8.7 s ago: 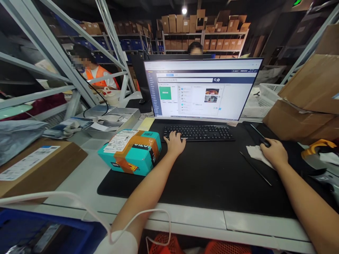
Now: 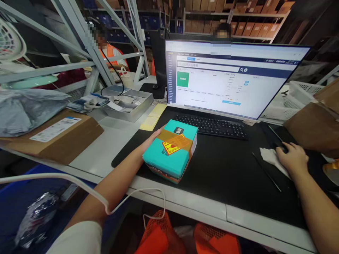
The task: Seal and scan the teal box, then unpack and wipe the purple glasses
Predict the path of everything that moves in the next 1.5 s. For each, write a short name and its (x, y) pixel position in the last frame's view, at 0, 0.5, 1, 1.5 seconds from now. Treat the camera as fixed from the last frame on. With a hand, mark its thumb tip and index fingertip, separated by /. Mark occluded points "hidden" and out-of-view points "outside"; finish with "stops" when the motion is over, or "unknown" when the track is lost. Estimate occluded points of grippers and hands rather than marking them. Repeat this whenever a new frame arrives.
teal box with brown tape: (171, 150) (175, 146) (175, 151) (188, 237)
left hand: (164, 129)/(177, 131) (186, 168)/(186, 142) (173, 166)/(156, 147) outside/(152, 205)
right hand: (278, 147)/(280, 142) (286, 148)/(284, 141) (277, 223)/(270, 210) outside

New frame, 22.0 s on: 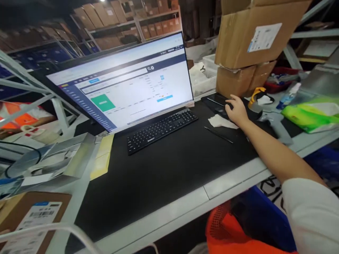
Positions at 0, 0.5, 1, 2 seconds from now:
gray barcode scanner: (276, 124) (277, 126) outside (242, 153)
black computer mouse: (228, 109) (222, 115) (222, 115) hidden
right hand: (226, 104)/(225, 101) (269, 126)/(279, 130) (310, 138)/(315, 143) (227, 147)/(233, 148)

